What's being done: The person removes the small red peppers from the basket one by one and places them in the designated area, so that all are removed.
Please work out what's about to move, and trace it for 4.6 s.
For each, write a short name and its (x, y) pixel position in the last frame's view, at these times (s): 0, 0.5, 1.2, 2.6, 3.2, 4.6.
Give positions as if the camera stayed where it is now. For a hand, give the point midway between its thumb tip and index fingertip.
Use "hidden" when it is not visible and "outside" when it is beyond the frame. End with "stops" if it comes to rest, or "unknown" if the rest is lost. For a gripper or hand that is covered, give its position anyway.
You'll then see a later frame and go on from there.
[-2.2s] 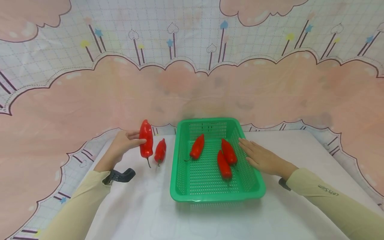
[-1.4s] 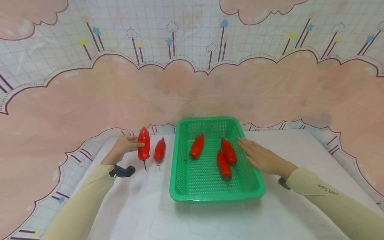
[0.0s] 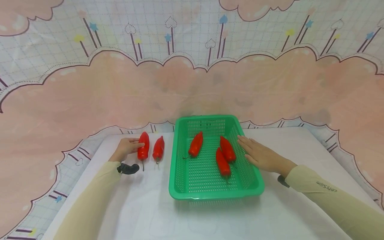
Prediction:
left hand: (138, 142) (139, 142) (140, 143) (140, 145) (137, 144) (137, 133)

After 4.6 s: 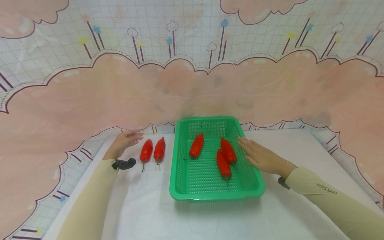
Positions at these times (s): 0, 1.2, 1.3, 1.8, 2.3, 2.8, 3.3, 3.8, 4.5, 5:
left hand: (138, 134) (162, 125) (165, 124) (179, 122) (190, 124) (195, 127) (197, 131) (198, 134) (199, 137) (199, 140)

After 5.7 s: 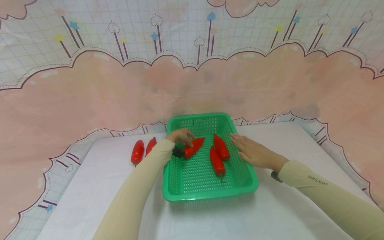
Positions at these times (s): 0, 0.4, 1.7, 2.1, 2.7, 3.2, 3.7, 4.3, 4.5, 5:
red pepper: (193, 148) (194, 148) (195, 150) (195, 151) (196, 149) (197, 144) (197, 136) (196, 129) stops
left hand: (190, 143) (190, 145) (191, 147) (191, 149) (192, 147) (192, 140) (193, 134) (190, 128) stops

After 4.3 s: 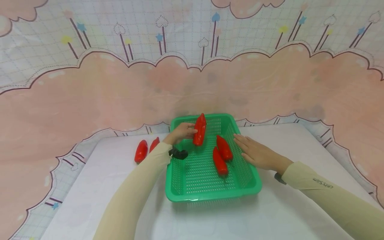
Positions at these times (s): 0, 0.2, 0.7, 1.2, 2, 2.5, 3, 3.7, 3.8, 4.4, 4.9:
red pepper: (200, 130) (200, 129) (199, 128) (195, 124) (184, 119) (173, 118) (158, 120) (144, 125) (141, 127) (131, 135) (124, 141)
left hand: (194, 129) (194, 128) (193, 126) (189, 122) (176, 118) (166, 116) (153, 117) (138, 123) (134, 125) (124, 133) (116, 139)

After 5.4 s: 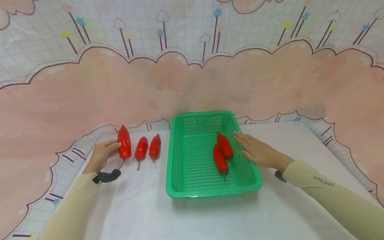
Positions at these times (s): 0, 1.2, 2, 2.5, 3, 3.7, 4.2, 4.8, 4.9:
red pepper: (124, 143) (126, 148) stops
left hand: (116, 141) (119, 147) (121, 148) (119, 148) (118, 149) (117, 144) (112, 135) (123, 128) (127, 127)

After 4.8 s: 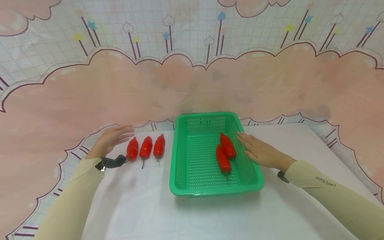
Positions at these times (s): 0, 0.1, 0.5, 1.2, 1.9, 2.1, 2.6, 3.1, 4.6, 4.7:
left hand: (129, 128) (133, 126) (151, 124) (186, 128) (210, 137) (213, 140) (216, 144) (215, 148) (218, 156) (217, 156)

